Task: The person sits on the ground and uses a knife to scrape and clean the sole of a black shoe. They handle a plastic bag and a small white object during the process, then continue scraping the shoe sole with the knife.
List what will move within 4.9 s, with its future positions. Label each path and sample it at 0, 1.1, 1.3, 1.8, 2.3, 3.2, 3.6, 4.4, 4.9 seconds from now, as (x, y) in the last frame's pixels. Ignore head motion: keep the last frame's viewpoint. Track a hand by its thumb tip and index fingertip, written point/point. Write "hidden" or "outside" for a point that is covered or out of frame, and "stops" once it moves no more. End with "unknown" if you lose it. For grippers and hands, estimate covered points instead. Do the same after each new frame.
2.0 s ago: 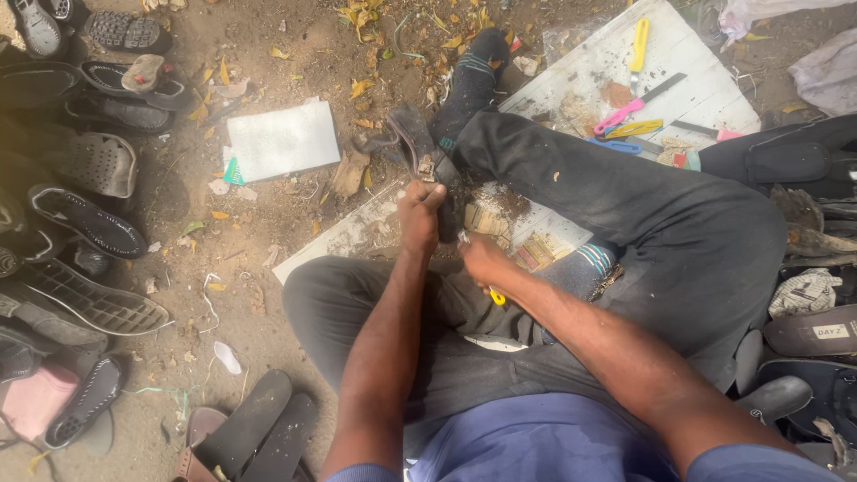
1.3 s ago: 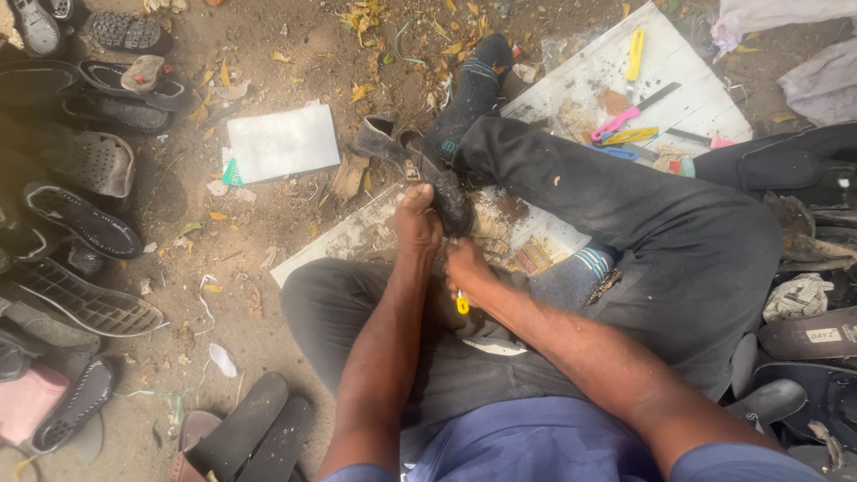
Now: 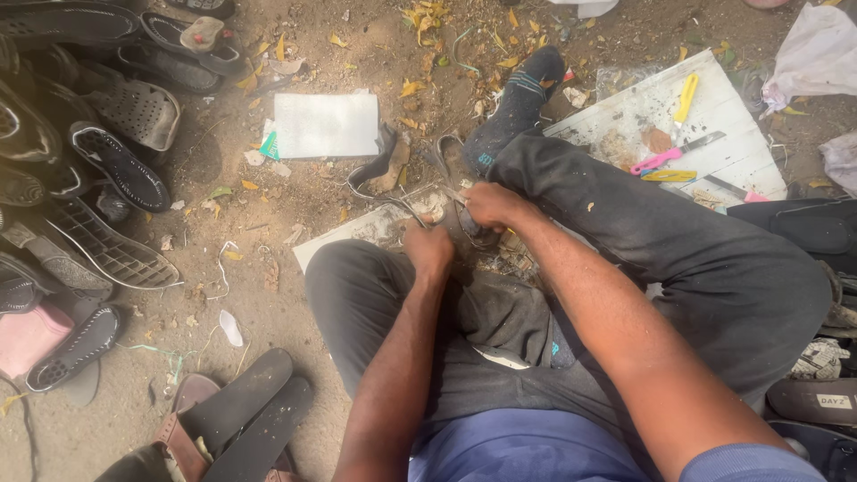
yellow-handled knife: hidden (494, 259) (500, 258) (516, 258) (526, 245) (527, 237) (527, 234) (707, 282) outside
worn brown shoe upper: (391, 194) (407, 261) (417, 263) (409, 249) (460, 149) (472, 163) (460, 162) (425, 159) outside
worn brown shoe sole: (458, 187) (468, 214) (467, 207) (484, 184) (510, 208) stops
left hand: (435, 230)/(430, 222) (467, 286)/(455, 279) (470, 290)/(459, 285) (450, 283)/(439, 274) (484, 186)/(463, 190) (502, 234)/(472, 191) (481, 209)/(453, 188) (443, 193)/(424, 183) outside
right hand: (479, 204)/(465, 197) (517, 276)/(503, 255) (489, 266)/(483, 258) (522, 276)/(516, 243) (538, 266)/(530, 239) (510, 234)/(509, 194) (530, 252)/(543, 214) (529, 263)/(538, 248) (795, 253)/(779, 252)

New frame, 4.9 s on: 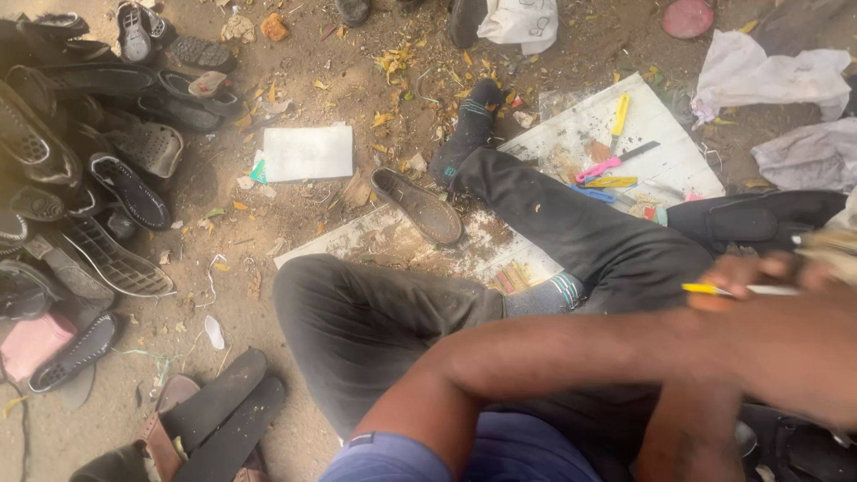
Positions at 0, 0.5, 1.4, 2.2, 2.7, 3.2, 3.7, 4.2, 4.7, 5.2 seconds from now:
yellow-handled knife: (757, 289) (625, 190) hidden (458, 174) (451, 184) (460, 212) (464, 65) (407, 19) (472, 190) (418, 145)
white plastic bag with markings: (520, 21) (520, 21) (520, 21) (448, 44) (405, 58) (374, 98) (414, 102) (388, 99) (393, 193) (404, 208)
black shoe with strap: (466, 20) (466, 20) (466, 20) (419, 69) (369, 120) (345, 167) stops
left hand: (828, 275)/(817, 246) (441, 211)/(443, 224) outside unknown
right hand: (685, 229)/(674, 230) (611, 170)/(607, 173) (462, 171)/(455, 181) (457, 186)/(447, 176) (452, 206)/(446, 184) (460, 232)/(456, 206) (436, 100)/(457, 63) (394, 45)/(412, 40) (462, 203)/(456, 195) (415, 157)/(415, 150)

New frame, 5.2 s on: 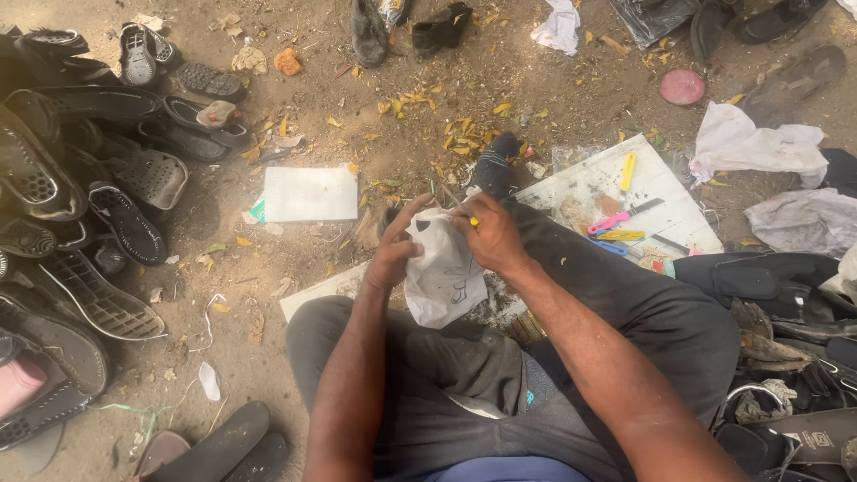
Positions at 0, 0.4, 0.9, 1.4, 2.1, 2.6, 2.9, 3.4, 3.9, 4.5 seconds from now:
yellow-handled knife: (458, 206) (508, 200) (463, 219) (468, 344) (559, 198) (506, 211) (495, 261) (521, 311) (549, 365) (465, 267)
white plastic bag with markings: (442, 268) (446, 258) (436, 270) (434, 272) (467, 275) (416, 231) (456, 258) hidden hidden hidden
black shoe with strap: (391, 222) (391, 222) (391, 222) (391, 222) (391, 222) (391, 222) (391, 222) (441, 240) (451, 264) (442, 254)
black shoe with treaded sole: hidden hidden hidden (412, 249) (505, 211) (470, 194) (432, 170) stops
left hand: (417, 253)/(432, 196) (425, 250)/(445, 210) (421, 236)/(426, 224) (379, 211)/(388, 213) (429, 238)/(424, 237) (378, 218)/(394, 215) (459, 235)/(471, 226) (413, 249)/(411, 234) (443, 273)/(433, 246) (442, 275)/(433, 234)
right hand: (454, 218)/(455, 211) (490, 209)/(492, 201) (434, 234)/(435, 235) (441, 328)/(447, 322) (505, 215)/(534, 195) (493, 187)/(505, 194) (462, 265)/(470, 253) (716, 306)/(713, 306) (530, 351)/(520, 352) (471, 275)/(475, 282)

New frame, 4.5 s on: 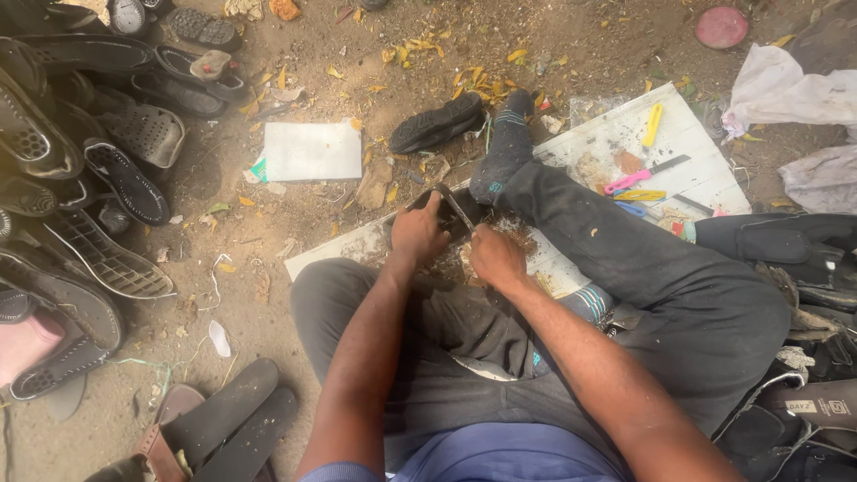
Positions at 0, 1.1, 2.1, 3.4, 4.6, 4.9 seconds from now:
yellow-handled knife: (469, 225) (465, 237) (468, 239) (456, 266) (448, 279) (475, 254)
black shoe with strap: (442, 214) (437, 206) (434, 211) (442, 211) (443, 221) (464, 213)
left hand: (445, 234)/(435, 190) (447, 203)/(436, 171) (444, 230)/(442, 224) (444, 220)/(441, 211) (435, 234)/(427, 224) (462, 229)/(457, 229)
right hand: (475, 233)/(480, 240) (469, 248)/(463, 231) (485, 267)/(476, 235) (451, 253)/(446, 242) (445, 277)/(444, 256) (475, 265)/(473, 247)

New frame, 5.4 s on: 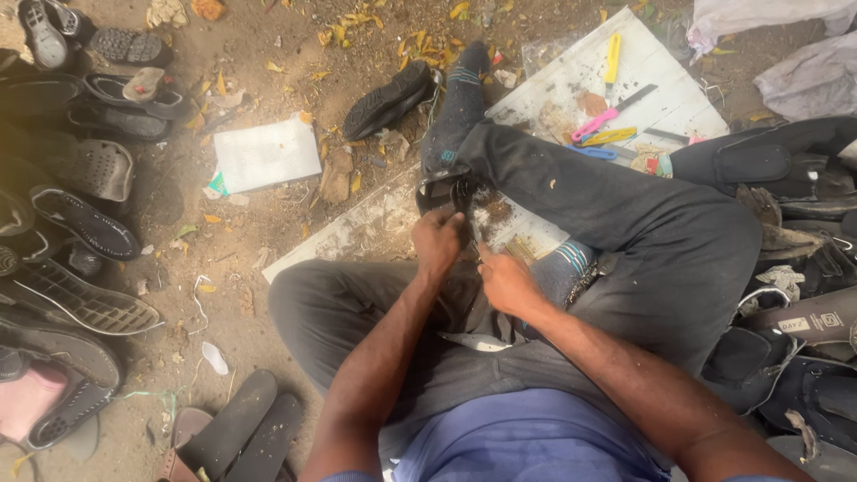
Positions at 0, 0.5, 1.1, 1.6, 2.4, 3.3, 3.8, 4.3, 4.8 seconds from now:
yellow-handled knife: (482, 248) (489, 253) (488, 278) (505, 268) (819, 258) (523, 280) (464, 228) (445, 218) (437, 235)
black shoe with strap: (447, 204) (461, 207) (466, 200) (455, 216) (467, 216) (414, 183) (402, 173) stops
left hand: (457, 220)/(452, 219) (472, 215)/(476, 219) (461, 199)/(466, 202) (422, 230)/(429, 227) (455, 271)/(461, 250) (443, 190)/(445, 189) (439, 184)/(437, 185) (422, 170)/(425, 172) (406, 166)/(410, 164)
right hand: (482, 268)/(480, 242) (490, 269)/(488, 241) (483, 282)/(482, 261) (495, 284)/(506, 254) (747, 189)/(773, 192) (523, 294)/(511, 263) (457, 220)/(453, 213) (442, 224)/(443, 217) (430, 234)/(434, 214)

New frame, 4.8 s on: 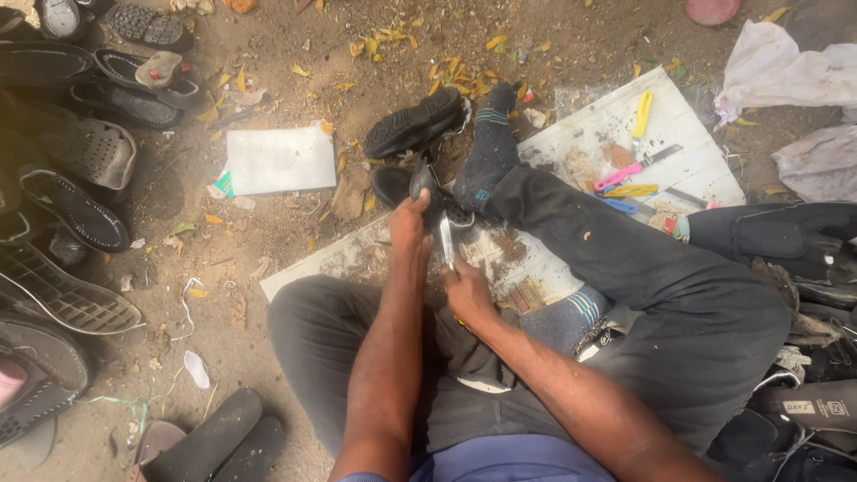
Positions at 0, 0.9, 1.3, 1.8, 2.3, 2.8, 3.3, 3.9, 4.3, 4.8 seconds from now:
yellow-handled knife: (450, 261) (478, 240) (463, 234) (440, 234) (450, 257) (449, 260) (444, 285) (462, 260) (479, 249) (486, 274)
black shoe with strap: (420, 190) (431, 214) (431, 209) (421, 211) (417, 209) (423, 217) (407, 219) (433, 211) (444, 215) (455, 216)
left hand: (424, 187)/(428, 186) (447, 223)/(448, 225) (444, 216)/(447, 217) (419, 204)/(422, 204) (418, 203)/(421, 204) (411, 207)/(415, 206) (396, 200)/(407, 201) (440, 232)/(439, 235) (462, 249)/(458, 247) (461, 235)/(461, 233)
right hand: (444, 260)/(448, 240) (478, 249)/(472, 238) (459, 239)/(460, 238) (439, 243)/(448, 221) (447, 272)/(458, 253) (445, 278)/(453, 255) (441, 293)/(444, 276) (462, 266)/(462, 253) (478, 258)/(476, 242) (482, 278)/(483, 262)

